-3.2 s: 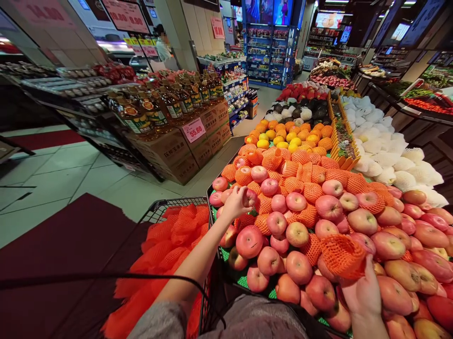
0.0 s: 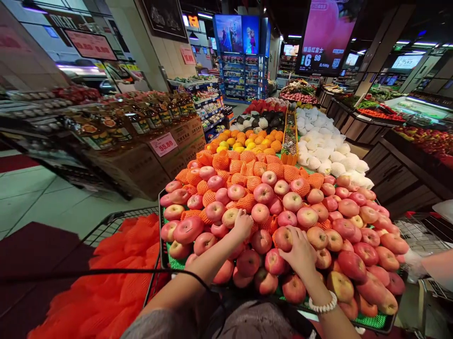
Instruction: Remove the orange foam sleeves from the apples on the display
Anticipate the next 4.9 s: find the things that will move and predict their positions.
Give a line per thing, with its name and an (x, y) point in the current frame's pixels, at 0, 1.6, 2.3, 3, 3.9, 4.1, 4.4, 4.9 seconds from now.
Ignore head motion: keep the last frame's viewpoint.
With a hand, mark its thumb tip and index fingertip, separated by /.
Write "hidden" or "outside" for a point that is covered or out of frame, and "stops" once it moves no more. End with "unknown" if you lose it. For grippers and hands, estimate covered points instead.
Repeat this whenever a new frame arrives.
orange foam sleeve: hidden (279, 247) (286, 250) (311, 249) (308, 257) (306, 285) (302, 314) (302, 313)
yellowish apple: hidden (277, 234) (262, 246) (249, 230) (253, 232) stops
right hand: (284, 247)/(285, 228) (293, 237)/(277, 228) (296, 237)/(298, 232) (327, 237)/(328, 236) (320, 241)/(317, 241) (297, 255)/(297, 253) (283, 285)/(289, 262) (283, 284)/(288, 259)

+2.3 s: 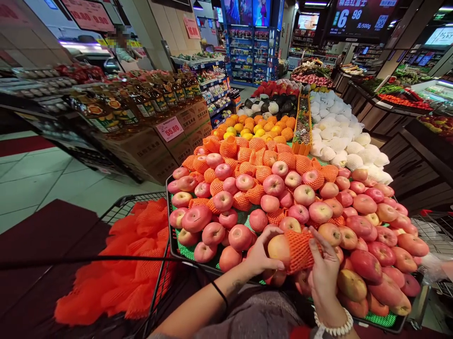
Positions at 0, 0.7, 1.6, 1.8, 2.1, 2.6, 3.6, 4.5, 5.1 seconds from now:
orange foam sleeve: (301, 250) (330, 252) (324, 260) (319, 287) (312, 313) (312, 312) (313, 301) (123, 273) hidden
yellowish apple: (279, 250) (259, 224) (264, 227) stops
red and yellow apple: (290, 226) (290, 226) (290, 226) (290, 226) (290, 226) (290, 226) (290, 226) (291, 230) (348, 241)
left hand: (282, 270)/(280, 234) (258, 224)/(264, 217) unknown
right hand: (312, 237)/(313, 231) (348, 239)/(348, 237) (338, 242)/(333, 241) (310, 254)/(309, 250) (292, 280)/(298, 258) (292, 279)/(297, 255) (296, 274)/(301, 253) (284, 234)/(299, 221) (328, 236)/(360, 232)

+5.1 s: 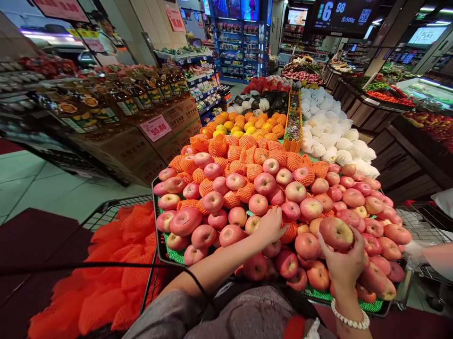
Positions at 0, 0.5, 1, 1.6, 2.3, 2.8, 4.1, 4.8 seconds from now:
red and yellow apple: (336, 234) (336, 242) (332, 239) (336, 243) (286, 226) (287, 221) stops
pink-red apple: hidden (270, 205) (239, 201) (236, 201) stops
orange foam sleeve: (289, 232) (289, 232) (289, 232) (268, 223) (238, 211) (270, 235) (283, 249) hidden
pink-red apple: hidden hidden hidden hidden (238, 213) (269, 237) (288, 251) (287, 236)
left hand: (288, 225)/(283, 216) (273, 216)/(266, 201) (237, 211)/(237, 188) unknown
right hand: (318, 231)/(348, 224) (320, 239)/(347, 232) (315, 238)/(344, 230) (320, 241)/(346, 233) (289, 228)/(282, 219) (294, 231)/(285, 227) (277, 272)/(292, 227) (291, 248)/(288, 231)

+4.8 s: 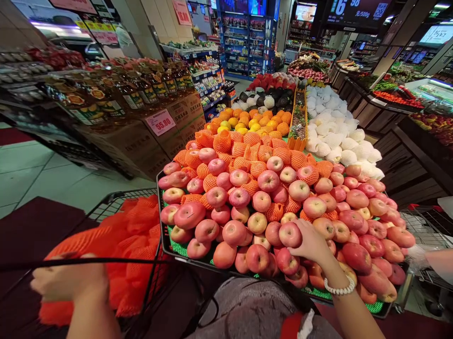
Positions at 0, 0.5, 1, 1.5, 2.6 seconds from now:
right hand: (293, 246)/(291, 229) (287, 239)/(288, 219) (288, 241)/(288, 219) (282, 236)/(288, 216) (288, 240)/(288, 220)

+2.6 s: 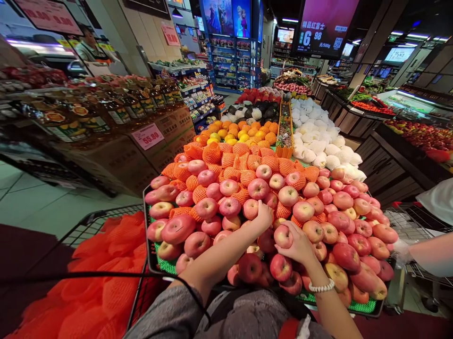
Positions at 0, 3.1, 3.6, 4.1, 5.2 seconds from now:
orange foam sleeve: (271, 220) (269, 217) (263, 244) (254, 282) hidden
red apple: hidden (254, 227) (236, 240) (210, 258) (283, 247)
left hand: (275, 221)/(272, 214) (259, 234)/(252, 216) unknown

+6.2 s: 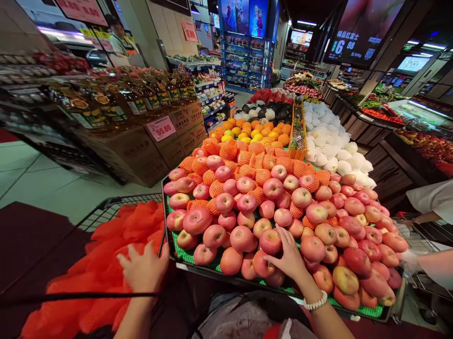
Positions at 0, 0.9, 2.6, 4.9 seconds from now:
pink-red apple: hidden hidden (195, 205) (193, 195)
left hand: (166, 244)/(150, 242) (204, 199)/(200, 191) (204, 207)/(199, 204) (200, 202)/(189, 186)

